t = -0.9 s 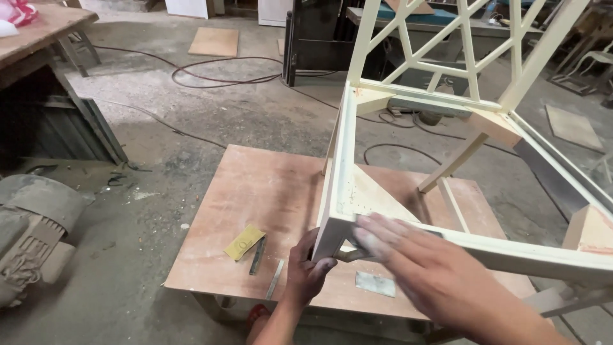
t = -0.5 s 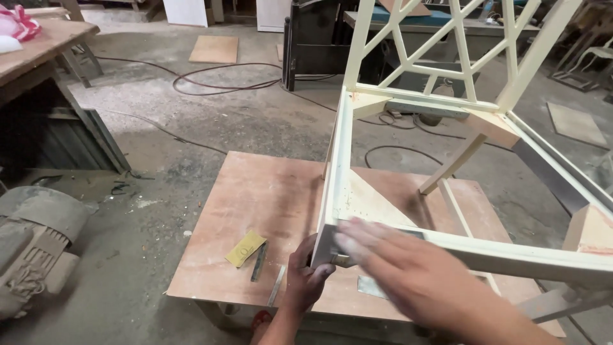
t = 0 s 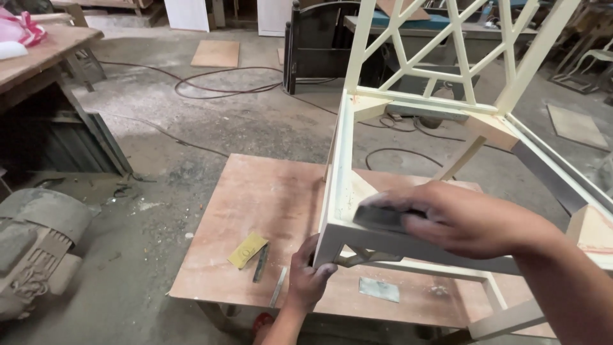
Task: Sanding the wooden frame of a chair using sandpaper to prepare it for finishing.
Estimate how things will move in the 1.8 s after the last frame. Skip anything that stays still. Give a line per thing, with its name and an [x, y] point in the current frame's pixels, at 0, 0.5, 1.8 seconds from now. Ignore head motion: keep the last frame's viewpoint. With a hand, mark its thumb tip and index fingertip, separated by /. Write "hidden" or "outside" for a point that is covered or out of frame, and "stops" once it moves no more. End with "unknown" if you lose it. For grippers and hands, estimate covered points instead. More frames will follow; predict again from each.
dark gray sandpaper piece: [385, 218] [381, 221] [396, 238]
right hand: [404, 221]/[365, 210] [401, 225]/[367, 209] [390, 265]/[361, 227]

